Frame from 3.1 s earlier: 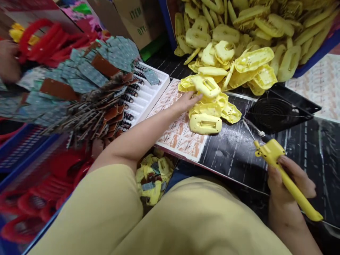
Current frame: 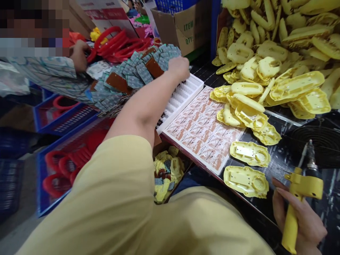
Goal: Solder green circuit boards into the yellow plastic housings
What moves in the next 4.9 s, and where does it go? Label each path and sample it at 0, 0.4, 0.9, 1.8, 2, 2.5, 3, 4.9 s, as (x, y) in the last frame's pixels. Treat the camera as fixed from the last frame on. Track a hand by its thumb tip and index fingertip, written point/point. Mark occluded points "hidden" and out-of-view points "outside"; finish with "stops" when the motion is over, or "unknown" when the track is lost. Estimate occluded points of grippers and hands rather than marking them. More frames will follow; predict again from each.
yellow soldering gun: hidden (300, 189) (289, 163) (310, 209) (303, 192) (305, 206) outside (309, 245)
green circuit board: hidden (199, 68) (252, 167) (238, 169) (214, 155) (214, 152) (213, 153) hidden
left hand: (208, 83)/(203, 74) (189, 68)/(200, 69) (242, 175)/(248, 175) (272, 148)/(259, 149) (254, 158)/(248, 155) (242, 170)/(241, 171) (237, 171)/(239, 175) (243, 169)/(241, 170)

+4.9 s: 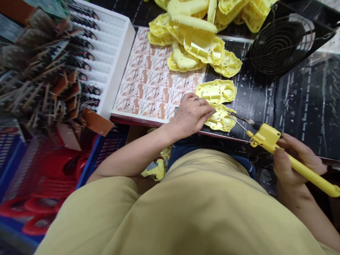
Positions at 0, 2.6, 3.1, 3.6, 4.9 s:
yellow soldering gun: (272, 143) hidden hidden (246, 86) (257, 71)
yellow plastic housing: (216, 91) (222, 96) (219, 97) (216, 97) (214, 93)
green circuit board: hidden hidden hidden outside (173, 107)
left hand: (211, 112)/(213, 115) (215, 104)/(217, 97) (82, 40)/(83, 41) outside (211, 75)/(207, 79)

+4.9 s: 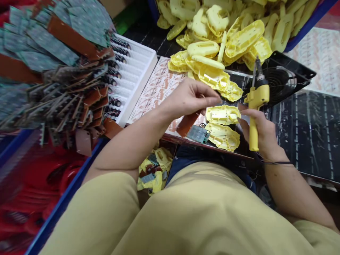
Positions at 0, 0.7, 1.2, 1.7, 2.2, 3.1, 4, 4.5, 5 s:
yellow soldering gun: (257, 101) (296, 137) (263, 143) (268, 139) (272, 141) hidden (264, 145) (266, 146) hidden
yellow plastic housing: (223, 115) (234, 119) stops
left hand: (222, 101)/(218, 103) (224, 114)/(226, 117) (223, 114)/(226, 118) (224, 114)/(226, 117) (224, 114)/(226, 117) (223, 114)/(225, 117) (222, 117)/(223, 120) stops
right hand: (238, 121)/(236, 115) (290, 146)/(314, 129) (253, 148)/(260, 148) (260, 146)/(267, 141) (266, 146)/(279, 137) unknown

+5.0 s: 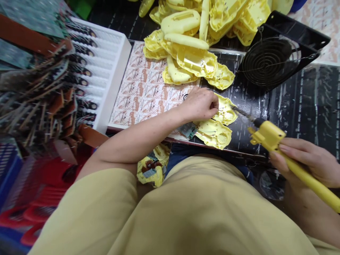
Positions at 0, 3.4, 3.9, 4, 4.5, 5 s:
yellow soldering gun: hidden hidden hidden (258, 115) (254, 111) (242, 98)
yellow plastic housing: hidden hidden hidden (222, 126) (218, 128) (217, 133)
green circuit board: hidden hidden hidden hidden (75, 93) (203, 127)
left hand: (211, 109)/(213, 112) (74, 91)/(88, 95) (55, 85)/(42, 102) (56, 87)/(31, 103) (42, 90)/(62, 69) (203, 123)/(210, 116)

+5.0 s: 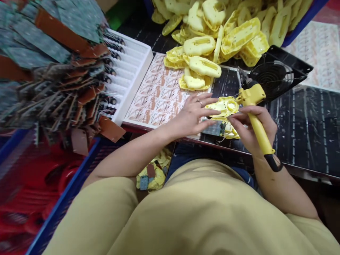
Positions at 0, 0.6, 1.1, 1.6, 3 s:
yellow soldering gun: (252, 101) (254, 114) (286, 137) hidden (275, 156)
green circuit board: (214, 127) (200, 122) (191, 118) stops
left hand: (214, 123)/(220, 118) (221, 120)/(222, 122) (221, 126)/(220, 129) stops
right hand: (229, 119)/(238, 113) (233, 138)/(238, 126) (271, 153)/(280, 143) unknown

